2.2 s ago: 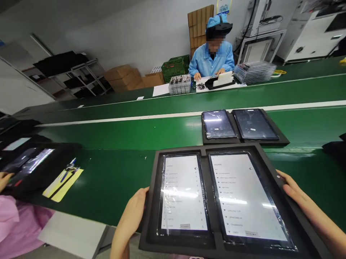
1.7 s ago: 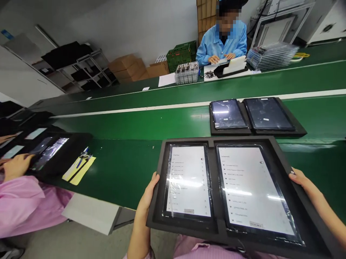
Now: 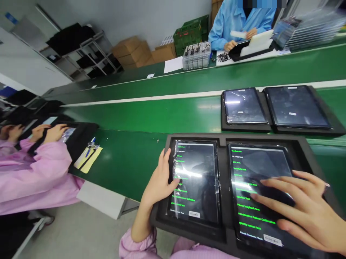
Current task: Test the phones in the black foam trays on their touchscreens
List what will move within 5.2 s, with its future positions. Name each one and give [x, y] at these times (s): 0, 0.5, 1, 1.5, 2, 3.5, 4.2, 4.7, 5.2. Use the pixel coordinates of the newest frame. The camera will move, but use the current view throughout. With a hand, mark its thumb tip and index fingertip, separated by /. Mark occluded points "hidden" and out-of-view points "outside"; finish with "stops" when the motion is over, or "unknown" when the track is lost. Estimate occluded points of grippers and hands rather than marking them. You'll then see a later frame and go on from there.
left hand: [178, 177]/[170, 150] [173, 171]/[167, 150] [175, 169]/[169, 149] [192, 151]/[199, 138] [207, 155]/[209, 148] [206, 137]/[206, 138] [205, 151]/[207, 138] [211, 151]/[210, 143] [211, 156]/[212, 144]
right hand: [275, 224]/[252, 200] [280, 206]/[258, 185] [282, 193]/[260, 186] [282, 151]/[264, 148] [272, 151]/[255, 153] [262, 141]/[276, 146] [263, 162]/[267, 140] [304, 160]/[290, 154] [308, 183]/[291, 172]

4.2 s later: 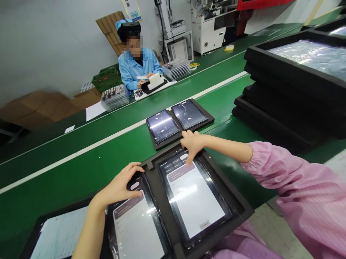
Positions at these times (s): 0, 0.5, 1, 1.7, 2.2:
left hand: [142, 190]/[143, 174] [150, 184]/[148, 177] [153, 188]/[151, 176] [152, 184]/[152, 173] [149, 219]/[152, 180]
right hand: [186, 168]/[185, 149] [202, 153]/[198, 152] [213, 166]/[205, 163] [214, 165]/[202, 158] [203, 186]/[195, 190]

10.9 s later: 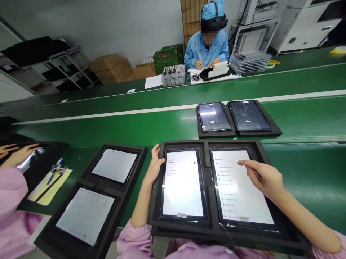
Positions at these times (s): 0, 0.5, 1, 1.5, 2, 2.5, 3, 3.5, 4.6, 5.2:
left hand: [163, 159]/[159, 143] [166, 171]/[160, 146] [168, 176]/[161, 148] [168, 173]/[159, 153] [171, 178]/[160, 155] [166, 175]/[160, 155] [167, 164]/[161, 150] [195, 165]/[201, 154] [183, 147]/[184, 150] [190, 149]/[181, 146]
right hand: [249, 166]/[238, 166] [228, 204]/[218, 186] [250, 191]/[253, 195] [241, 194]/[230, 193] [252, 185]/[239, 184] [241, 182]/[230, 181] [268, 163]/[249, 160] [241, 157]/[232, 158] [241, 147]/[239, 149] [233, 150]/[247, 147]

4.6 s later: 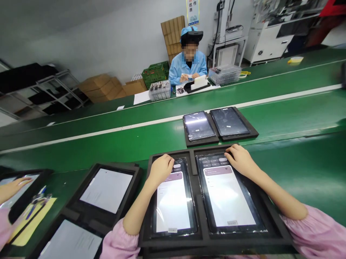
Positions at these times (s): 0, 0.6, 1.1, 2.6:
left hand: [172, 159]/[174, 163] [178, 161]/[170, 159] [178, 166]/[172, 158] [183, 184]/[183, 156]
right hand: [226, 153]/[225, 155] [218, 157]/[230, 152] [222, 165]/[224, 151] [242, 184]/[231, 184]

